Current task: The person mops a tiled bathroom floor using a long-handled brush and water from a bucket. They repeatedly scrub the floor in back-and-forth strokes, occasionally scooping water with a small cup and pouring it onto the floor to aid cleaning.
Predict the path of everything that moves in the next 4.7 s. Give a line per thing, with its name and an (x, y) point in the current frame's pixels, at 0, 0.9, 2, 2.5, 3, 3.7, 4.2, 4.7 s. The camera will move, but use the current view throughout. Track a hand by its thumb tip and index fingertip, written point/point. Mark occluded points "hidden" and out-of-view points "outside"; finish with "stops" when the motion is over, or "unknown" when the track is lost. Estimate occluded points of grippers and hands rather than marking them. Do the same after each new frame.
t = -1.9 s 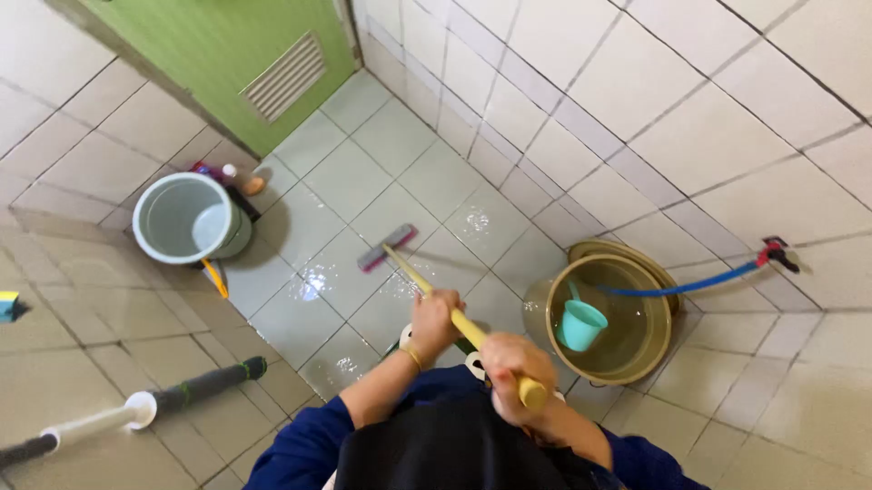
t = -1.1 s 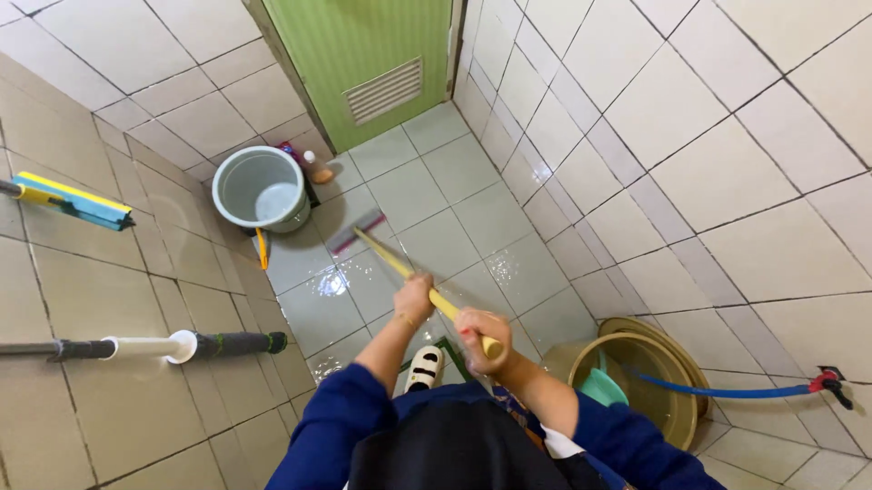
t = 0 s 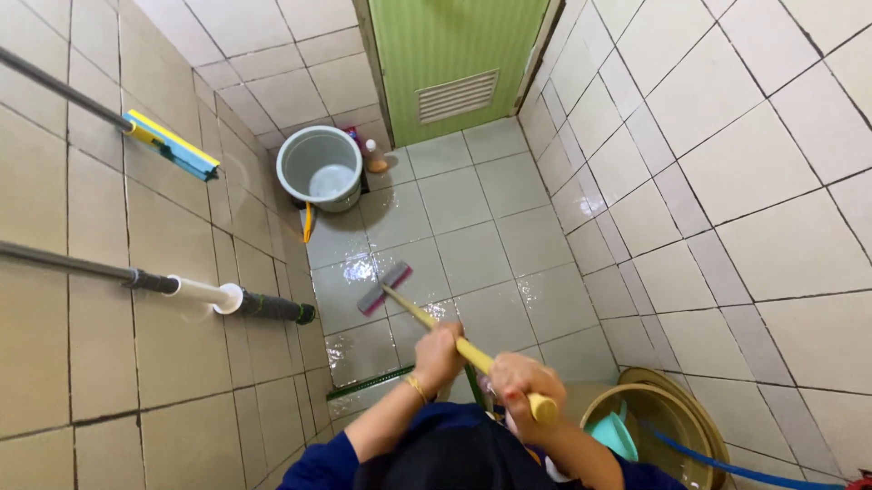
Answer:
long-handled floor brush with yellow handle: (420, 314) (377, 309) (439, 336) (475, 367) (495, 361) (468, 291) (455, 294) (441, 239)
left hand: (463, 346)/(458, 339) (423, 337)/(422, 325) (480, 354)/(480, 348) (541, 396)/(515, 394) (549, 405)/(534, 407) (522, 329)/(507, 338) (492, 349)/(479, 353) (473, 288)/(465, 292)
right hand: (502, 391)/(512, 401) (455, 386)/(462, 398) (559, 399)/(552, 413) outside outside (584, 384)/(576, 411) (522, 417)/(515, 433) (487, 322)/(493, 340)

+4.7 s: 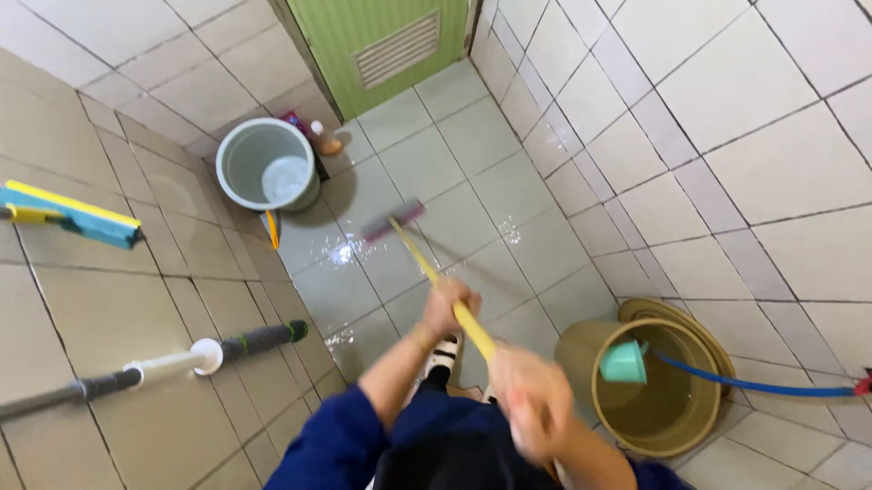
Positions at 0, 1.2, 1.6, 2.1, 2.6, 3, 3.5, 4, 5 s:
long-handled floor brush with yellow handle: (428, 269) (514, 272) (555, 278) (627, 344) (624, 370) (599, 307) (614, 334) (612, 389) (595, 318)
left hand: (473, 297)/(466, 304) (532, 306)/(523, 307) (553, 311)/(541, 310) (617, 378)/(609, 383) (611, 399)/(600, 404) (587, 333)/(574, 332) (594, 351)/(579, 353) (596, 412)/(584, 414) (595, 355)/(582, 349)
right hand: (507, 396)/(518, 415) (632, 396)/(625, 422) (675, 408)/(656, 426) outside outside (776, 465)/(721, 470) outside outside outside

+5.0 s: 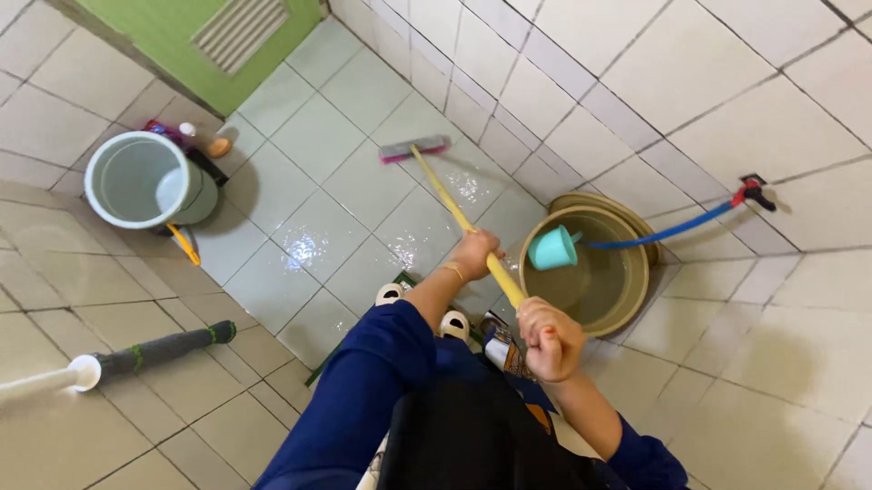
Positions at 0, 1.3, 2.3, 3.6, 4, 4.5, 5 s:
long-handled floor brush with yellow handle: (456, 214) (475, 225) (511, 268) (506, 275) (499, 257) (420, 277) (395, 289)
left hand: (503, 255)/(492, 253) (517, 258)/(504, 262) (551, 313)/(549, 306) (544, 321)/(524, 317) (504, 327)/(510, 277) (383, 351)/(390, 334) (321, 345)/(345, 371)
right hand: (550, 322)/(531, 344) (567, 331)/(555, 350) (703, 351)/(704, 385) (579, 418)/(549, 426) (475, 370)/(476, 365) (433, 333)/(445, 289) (415, 298)/(398, 255)

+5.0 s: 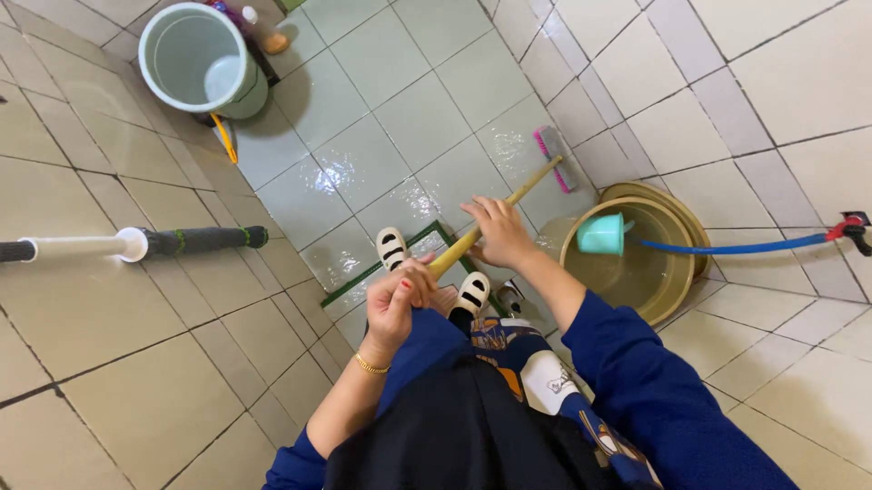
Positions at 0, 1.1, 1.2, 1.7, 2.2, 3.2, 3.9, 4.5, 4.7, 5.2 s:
long-handled floor brush with yellow handle: (466, 241) (406, 127) (387, 106) (403, 101) (402, 88) (308, 73) (288, 76) (204, 80) (203, 85) (220, 67)
left hand: (405, 278)/(416, 310) (251, 150)/(270, 198) (145, 106)/(223, 182) (197, 89)/(245, 164) (256, 98)/(266, 153) (153, 127)/(203, 163) (173, 155)/(211, 170) (87, 124)/(100, 139) (29, 120)/(69, 147) outside/(113, 166)
right hand: (468, 255)/(463, 207) (365, 185)/(391, 193) (350, 178)/(374, 182) (369, 169)/(386, 178) (369, 154)/(380, 163) (319, 159)/(339, 161) (317, 163)/(337, 163) (271, 183)/(286, 172) (247, 184)/(264, 177) (277, 176)/(288, 179)

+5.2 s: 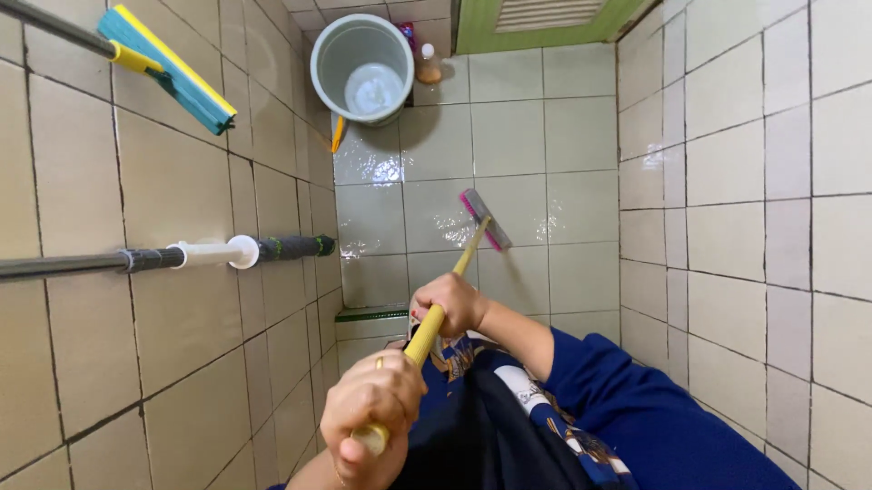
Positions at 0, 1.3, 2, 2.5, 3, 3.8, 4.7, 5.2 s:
long-handled floor brush with yellow handle: (462, 264) (578, 300) (616, 356) (597, 359) (562, 322) (522, 272) (465, 256) (460, 248)
left hand: (349, 442)/(398, 436) (514, 321)/(506, 351) (570, 372)/(547, 398) (538, 341)/(526, 372) (494, 350)/(487, 383) (415, 317)/(419, 344) (357, 360)/(385, 390) (372, 355)/(401, 380)
right hand: (420, 313)/(426, 318) (505, 290)/(512, 302) (519, 334)/(525, 340) (516, 322)/(520, 334) (477, 301)/(486, 318) (463, 278)/(469, 285) (430, 291)/(446, 294) (423, 276)/(441, 278)

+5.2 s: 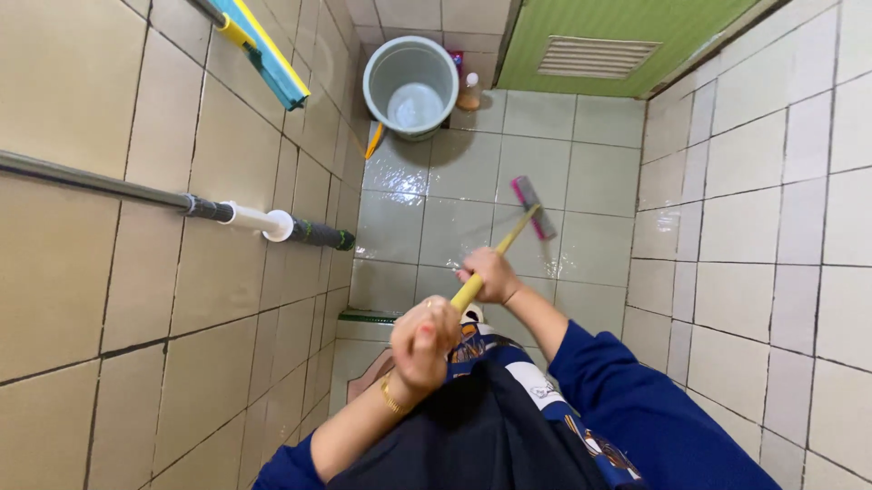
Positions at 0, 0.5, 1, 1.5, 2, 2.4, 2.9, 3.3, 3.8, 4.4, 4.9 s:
long-handled floor brush with yellow handle: (504, 245) (611, 265) (637, 365) (622, 353) (589, 234) (572, 250) (521, 275) (511, 278) (477, 234) (463, 243) (498, 258)
left hand: (423, 318)/(441, 351) (635, 354)/(615, 323) (648, 411)/(615, 411) (630, 401)/(592, 406) (576, 259)/(567, 274) (582, 272)/(574, 291) (542, 301)/(541, 319) (543, 294)/(541, 317) (499, 248)/(502, 269) (496, 259)/(494, 265) (514, 273)/(515, 286)
right hand: (456, 272)/(472, 277) (568, 328)/(602, 298) outside outside (650, 375)/(611, 377) (705, 426)/(645, 413) (661, 466)/(619, 469) (655, 455)/(634, 470) (577, 377)/(555, 388) (555, 376)/(551, 393) (583, 416)/(566, 425)

